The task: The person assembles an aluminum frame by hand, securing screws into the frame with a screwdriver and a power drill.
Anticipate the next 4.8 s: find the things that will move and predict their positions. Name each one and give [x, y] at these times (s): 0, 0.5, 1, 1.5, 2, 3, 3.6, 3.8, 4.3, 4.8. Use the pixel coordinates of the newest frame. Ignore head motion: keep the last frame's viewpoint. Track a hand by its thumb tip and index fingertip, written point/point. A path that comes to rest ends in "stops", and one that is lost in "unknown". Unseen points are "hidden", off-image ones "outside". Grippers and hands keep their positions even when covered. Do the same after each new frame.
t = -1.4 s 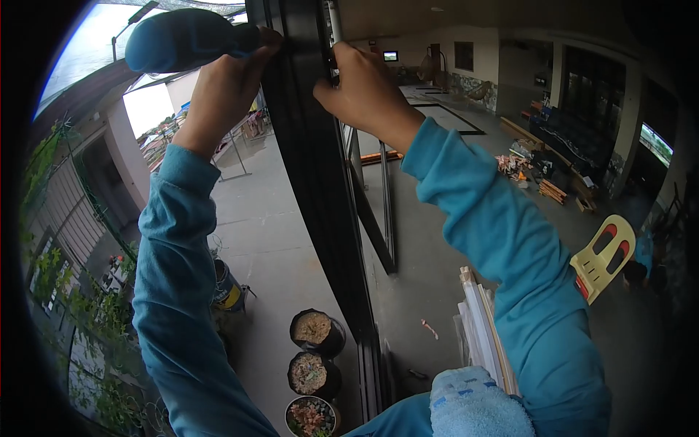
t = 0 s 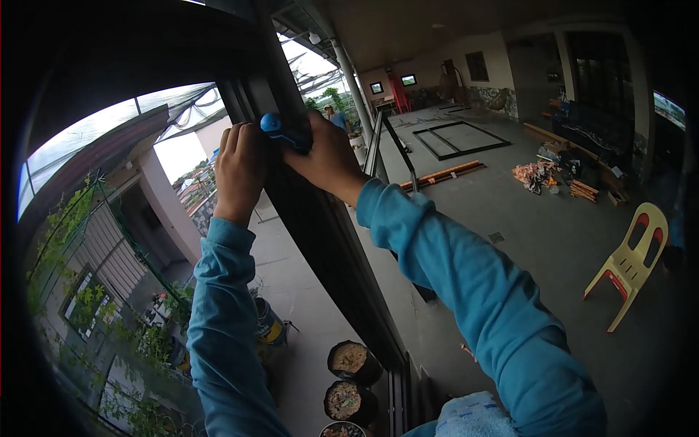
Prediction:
blue and black screwdriver: [286, 131] [281, 149] [285, 146] [277, 144] [285, 150] [355, 151] [193, 149] [185, 175] [177, 170] hidden
left hand: [257, 142]/[257, 127] [254, 116]/[230, 111] [284, 96]/[237, 91] [282, 95]/[246, 93] [289, 91]/[245, 94] [256, 137]/[255, 129] [256, 139]/[252, 130] [256, 142]/[252, 135] [256, 154]/[253, 145] [237, 156]/[238, 147]
right hand: [285, 146]/[300, 122] [295, 157]/[301, 138] [292, 160]/[296, 139] [292, 171]/[299, 135] [299, 171]/[303, 133] [343, 187]/[330, 89] [199, 147]/[150, 120] [202, 174]/[153, 158] [181, 162]/[158, 154] [145, 220]/[124, 206]

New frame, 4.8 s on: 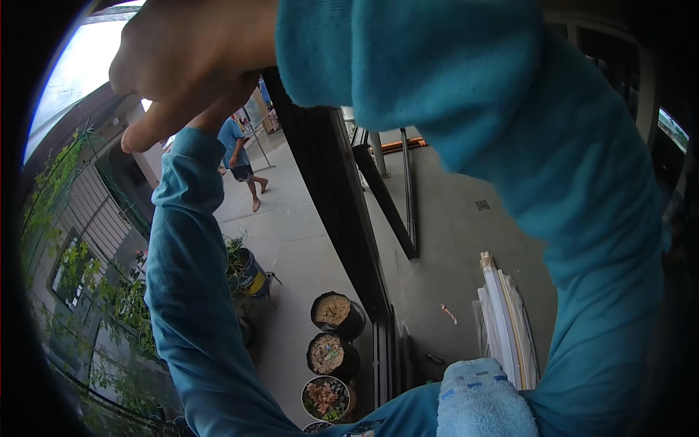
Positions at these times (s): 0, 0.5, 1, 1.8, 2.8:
left hand: [249, 76]/[251, 67] [203, 78]/[202, 66] [253, 59]/[254, 51] [265, 53]/[267, 43] [272, 55]/[273, 48]
right hand: [162, 97]/[140, 84] [186, 133]/[175, 96] [209, 114]/[188, 76] [224, 99]/[205, 79] [280, 28]/[298, 9]

